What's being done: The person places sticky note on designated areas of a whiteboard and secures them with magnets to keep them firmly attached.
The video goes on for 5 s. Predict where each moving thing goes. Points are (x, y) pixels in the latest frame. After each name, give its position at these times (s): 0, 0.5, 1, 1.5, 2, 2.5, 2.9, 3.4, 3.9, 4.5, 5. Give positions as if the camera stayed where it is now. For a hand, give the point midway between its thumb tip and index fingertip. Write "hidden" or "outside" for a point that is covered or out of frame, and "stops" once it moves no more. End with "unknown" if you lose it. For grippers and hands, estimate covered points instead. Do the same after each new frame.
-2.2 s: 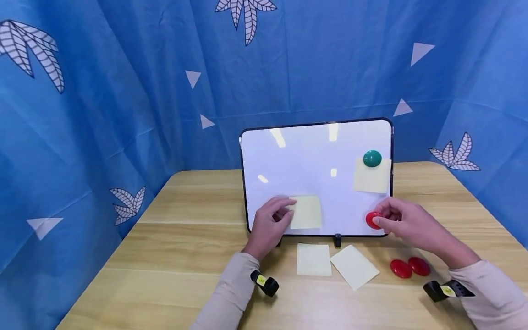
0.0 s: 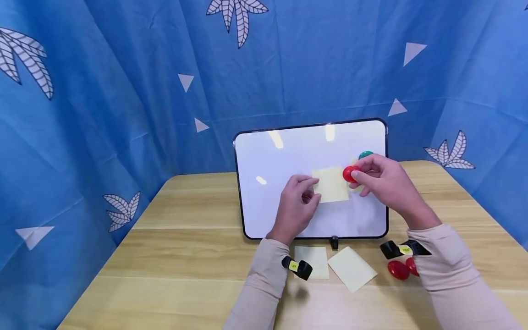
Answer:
round red magnet: (351, 174) (345, 169) (338, 170) (336, 166) (334, 164) stops
right hand: (349, 171) (344, 166) (337, 168) (337, 164) (337, 162) (336, 162) (337, 162) (338, 163) (338, 164) (349, 161) (356, 168)

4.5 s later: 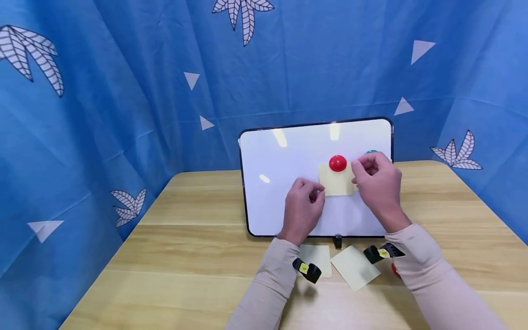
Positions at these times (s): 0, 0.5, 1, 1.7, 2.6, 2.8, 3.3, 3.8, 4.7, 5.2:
round red magnet: (395, 270) (395, 270) (395, 270) (395, 270) (395, 270) (395, 270) (395, 270) (400, 270) (399, 253) (401, 245)
left hand: (321, 192) (320, 198) (317, 215) (308, 239) (311, 257) (313, 262) (312, 264) (311, 263) (313, 272) (313, 270)
right hand: (354, 161) (361, 168) (363, 185) (366, 206) (375, 225) (379, 232) (398, 254) (399, 263) (392, 249) (395, 242)

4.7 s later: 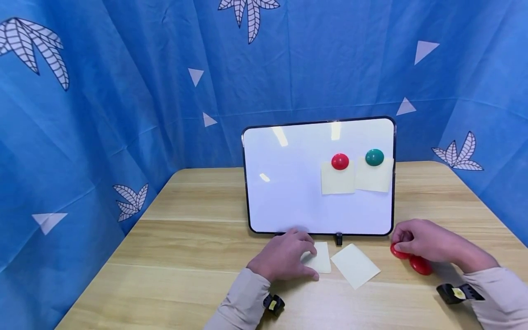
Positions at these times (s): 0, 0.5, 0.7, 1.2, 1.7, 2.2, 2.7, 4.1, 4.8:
pale yellow sticky note: (316, 258) (316, 257) (317, 257) (318, 252) (317, 246) (319, 254) (318, 252) (316, 247) (316, 241)
round red magnet: (401, 250) (402, 242) (403, 241) (401, 242) (402, 240) (401, 237) stops
left hand: (314, 269) (314, 267) (314, 266) (315, 259) (317, 247) (317, 249) (316, 266) (312, 243) (311, 238)

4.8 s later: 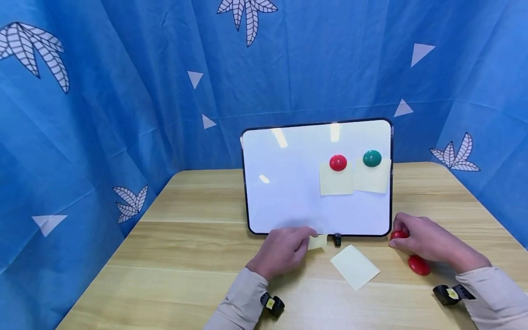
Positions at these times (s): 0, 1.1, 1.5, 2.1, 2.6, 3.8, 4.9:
pale yellow sticky note: (314, 241) (309, 233) (309, 230) (303, 218) (303, 216) (298, 213) (299, 196)
round red magnet: (399, 236) (399, 230) (400, 227) (400, 224) (400, 224) (402, 220) (402, 212)
left hand: (309, 238) (305, 229) (303, 224) (296, 217) (290, 212) (288, 214) (289, 198)
right hand: (390, 241) (388, 235) (387, 232) (389, 227) (391, 226) (397, 214) (401, 205)

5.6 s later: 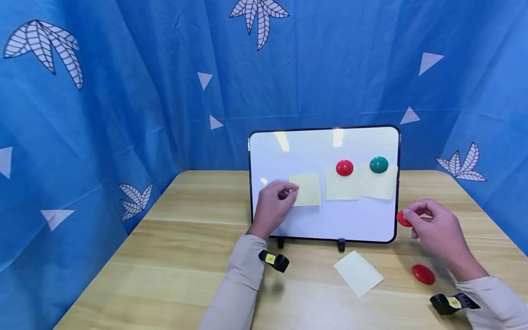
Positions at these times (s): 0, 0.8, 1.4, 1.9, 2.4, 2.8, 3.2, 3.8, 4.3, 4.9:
round red magnet: (406, 218) (388, 212) (362, 201) (355, 188) (339, 184) (333, 177) (325, 172) (315, 170) (311, 170) (308, 171)
right hand: (404, 211) (388, 206) (361, 200) (353, 187) (337, 184) (330, 175) (321, 170) (312, 170) (307, 170) (306, 170)

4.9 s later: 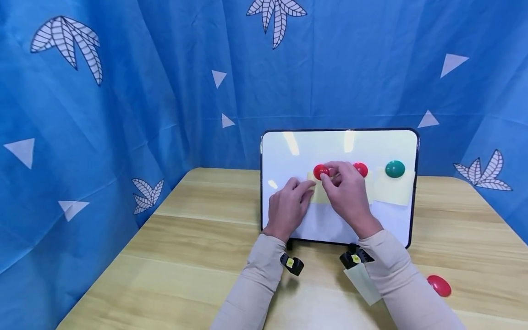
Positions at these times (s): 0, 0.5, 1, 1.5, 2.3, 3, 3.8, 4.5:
left hand: (311, 189) (311, 188) (311, 189) (309, 189) (309, 200) (330, 230) (347, 262) (350, 275)
right hand: (319, 172) (322, 172) (323, 171) (327, 172) (335, 176) (337, 202) (353, 221) (377, 229)

